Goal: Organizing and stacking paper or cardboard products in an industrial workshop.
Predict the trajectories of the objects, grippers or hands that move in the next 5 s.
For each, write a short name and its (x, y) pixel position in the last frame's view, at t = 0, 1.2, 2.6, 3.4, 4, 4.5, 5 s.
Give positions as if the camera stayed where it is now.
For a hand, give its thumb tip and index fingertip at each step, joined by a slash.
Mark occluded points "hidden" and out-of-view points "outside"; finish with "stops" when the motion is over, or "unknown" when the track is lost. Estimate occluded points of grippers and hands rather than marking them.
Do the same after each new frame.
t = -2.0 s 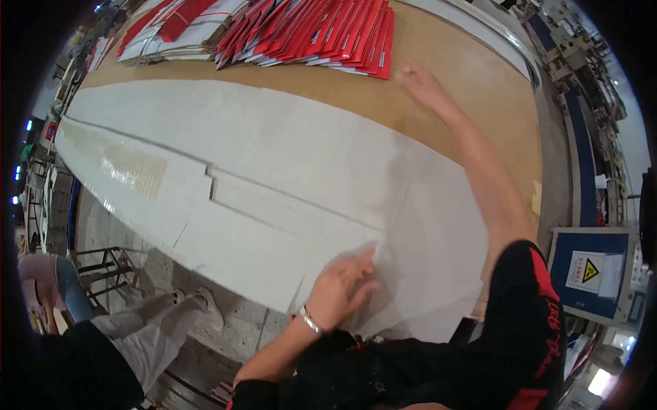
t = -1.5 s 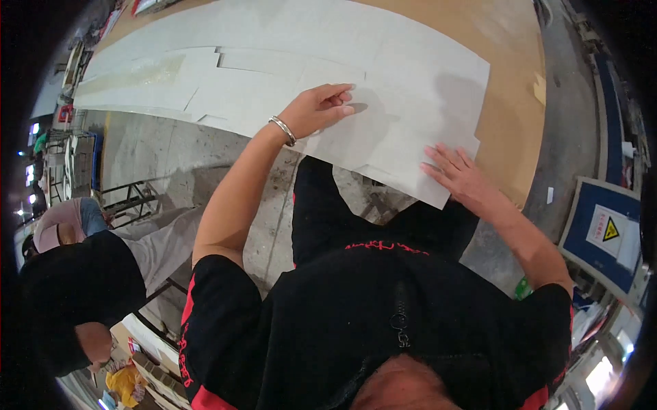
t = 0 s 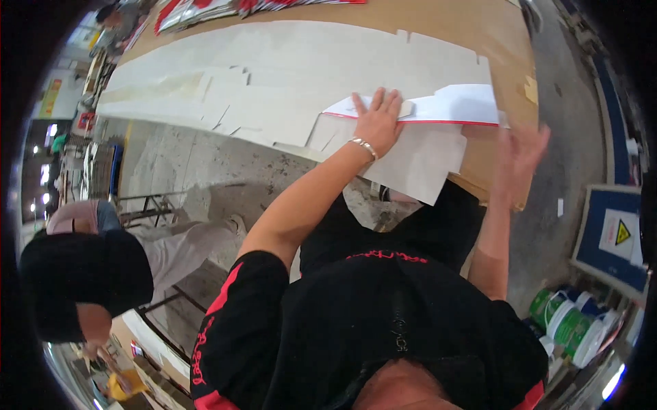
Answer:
red and white carton blank: (400, 92) (423, 85) (416, 85) (437, 89) (437, 90) (436, 92) (430, 89)
left hand: (400, 124)/(397, 97) (338, 120)/(349, 107) (313, 101)/(306, 70) (372, 118)/(376, 86) (377, 115)/(382, 90) (378, 117)/(383, 94) (390, 71)/(377, 64)
right hand: (507, 130)/(536, 121) (492, 134)/(490, 109) (414, 142)/(414, 112) (438, 128)/(413, 104) (427, 133)/(408, 112) (429, 134)/(407, 115) (425, 159)/(426, 140)

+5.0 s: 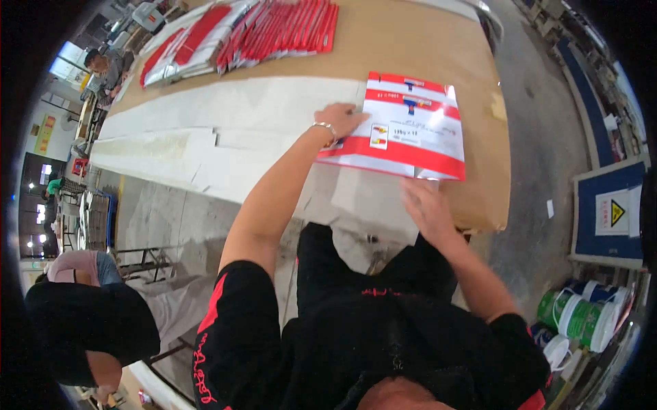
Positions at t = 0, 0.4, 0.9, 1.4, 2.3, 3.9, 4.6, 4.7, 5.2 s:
red and white carton blank: (406, 128) (395, 92) (360, 31) (340, 30) stops
red and white carton blank: hidden (334, 140) (334, 140) (357, 152) (371, 155) (385, 146) (382, 131) (386, 127) (388, 127)
left hand: (366, 117)/(353, 111) (398, 157)/(397, 126) (338, 189)/(336, 159) (332, 177)/(332, 155) (323, 169)/(318, 160) (397, 174)/(398, 150) (316, 176)/(320, 168) (318, 175)/(320, 168) (348, 164)/(339, 137)
right hand: (406, 201)/(405, 182) (425, 162)/(432, 147) (365, 37)/(371, 28) (428, 238)/(390, 216) (456, 222)/(454, 210) (429, 165)/(434, 147) (460, 165)/(450, 144) (460, 165)/(451, 144) (414, 178)/(411, 150)

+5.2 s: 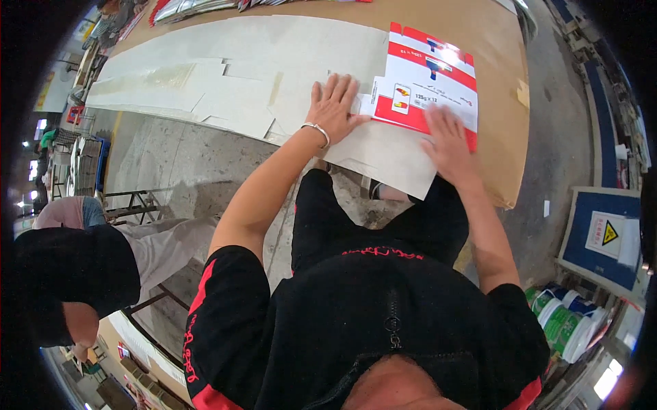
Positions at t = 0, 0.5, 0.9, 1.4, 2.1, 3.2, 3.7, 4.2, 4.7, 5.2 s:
red and white carton blank: (409, 84) (404, 85) (407, 87) (419, 86) (425, 91) (425, 89) (435, 93) (429, 26) outside outside
left hand: (361, 113)/(356, 85) (307, 129)/(312, 93) (299, 104)/(288, 70) (322, 79)/(315, 66) (369, 118)/(371, 91) (380, 103)/(371, 75) (408, 98)/(415, 79) (317, 99)/(318, 77) (239, 79)/(235, 65) (296, 15)/outside

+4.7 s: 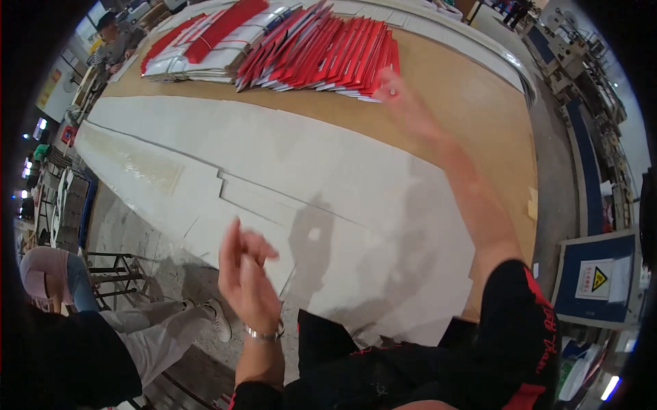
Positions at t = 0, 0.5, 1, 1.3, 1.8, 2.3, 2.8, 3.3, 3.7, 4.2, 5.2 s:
red and white carton blank: (364, 231) (364, 231) (381, 234) (389, 237) (411, 233) (423, 227) (457, 233) (432, 205) (448, 224) (450, 223) (440, 219)
left hand: (258, 249)/(248, 213) (409, 366)/(412, 352) (323, 274)/(328, 236) (327, 288)/(349, 240) (363, 244)/(364, 232) (416, 261)/(418, 241) (448, 270)/(459, 246) (435, 276)/(444, 253) (363, 270)/(377, 248) (380, 242)/(370, 243) (327, 247)/(332, 212)
right hand: (383, 107)/(388, 85) outside/(327, 351) (444, 320)/(434, 307) (469, 308)/(464, 298) (482, 307)/(488, 295) (482, 271)/(503, 256) (490, 284)/(487, 273) (471, 276)/(475, 257) (508, 272)/(514, 255) (502, 280)/(512, 258) (427, 285)/(433, 255)

